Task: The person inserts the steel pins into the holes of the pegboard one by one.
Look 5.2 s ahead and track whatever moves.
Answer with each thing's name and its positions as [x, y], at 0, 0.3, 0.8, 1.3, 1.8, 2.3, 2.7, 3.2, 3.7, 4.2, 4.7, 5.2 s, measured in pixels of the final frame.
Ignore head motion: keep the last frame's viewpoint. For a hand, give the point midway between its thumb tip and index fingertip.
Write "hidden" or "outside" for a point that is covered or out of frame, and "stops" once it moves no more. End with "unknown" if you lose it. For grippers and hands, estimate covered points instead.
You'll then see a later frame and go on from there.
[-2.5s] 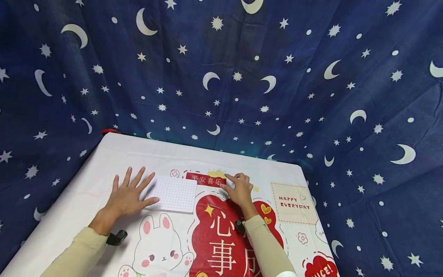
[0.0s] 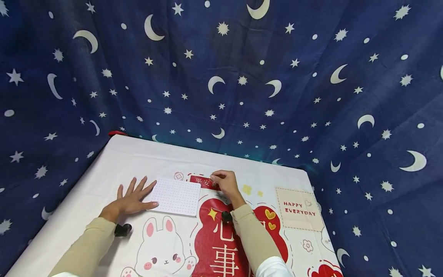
thin steel pin: [213, 178] [198, 176] [180, 174] [172, 177] stops
right hand: [212, 176] [198, 175] [180, 175] [172, 178] [171, 179] [171, 180] [173, 179] [202, 181] [225, 190] [221, 193] [221, 194] [221, 190]

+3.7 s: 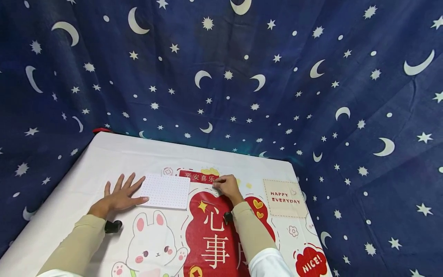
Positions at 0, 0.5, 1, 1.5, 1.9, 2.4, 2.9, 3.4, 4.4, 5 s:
thin steel pin: hidden hidden hidden [211, 182] [204, 177] [191, 172] [181, 171] [173, 171] stops
right hand: [214, 183] [210, 186] [210, 187] [210, 184] [205, 177] [191, 172] [182, 170] [173, 171] [170, 175] [172, 175]

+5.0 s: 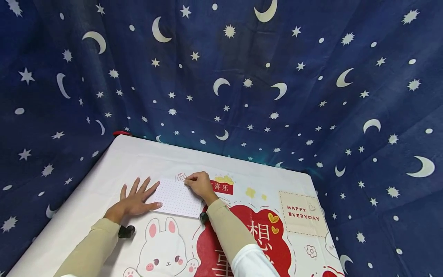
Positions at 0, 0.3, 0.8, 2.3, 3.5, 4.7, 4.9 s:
thin steel pin: hidden hidden hidden [206, 179] [194, 179] stops
right hand: [186, 181] [204, 180] [225, 194] [207, 179] [196, 179] [195, 182] [203, 180]

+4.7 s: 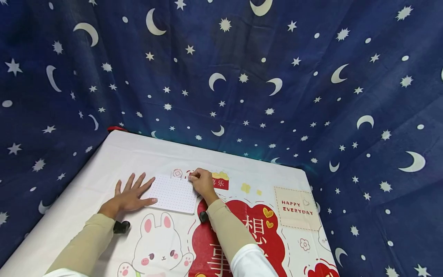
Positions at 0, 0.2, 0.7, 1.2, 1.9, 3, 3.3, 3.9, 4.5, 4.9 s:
thin steel pin: hidden hidden hidden hidden [218, 181] [181, 176] [174, 180] [170, 182] stops
right hand: [191, 178] [198, 175] [224, 188] [224, 194] [217, 181] [181, 175] [173, 179] [169, 181] stops

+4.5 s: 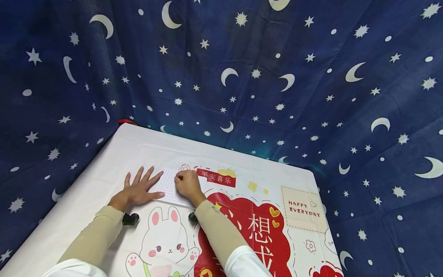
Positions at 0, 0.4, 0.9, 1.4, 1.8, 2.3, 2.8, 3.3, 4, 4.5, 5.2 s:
thin steel pin: hidden hidden hidden hidden hidden [224, 184] [203, 177] [189, 175] [186, 179] stops
right hand: [175, 179] [176, 179] [220, 181] [227, 194] [228, 192] [224, 187] [203, 179] [189, 175] [186, 178] [185, 182] [195, 184]

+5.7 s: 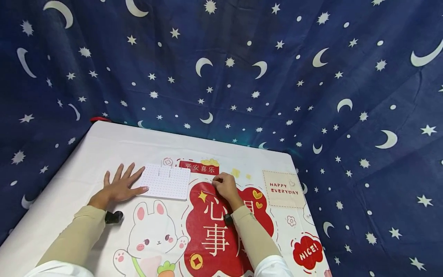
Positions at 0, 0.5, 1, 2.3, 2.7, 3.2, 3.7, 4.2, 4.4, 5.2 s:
thin steel pin: hidden hidden [209, 178] [181, 171] [180, 173] stops
right hand: [213, 182] [213, 185] [210, 180] [180, 173] [179, 176] [179, 176] [178, 174] [180, 175] [193, 173] [211, 186]

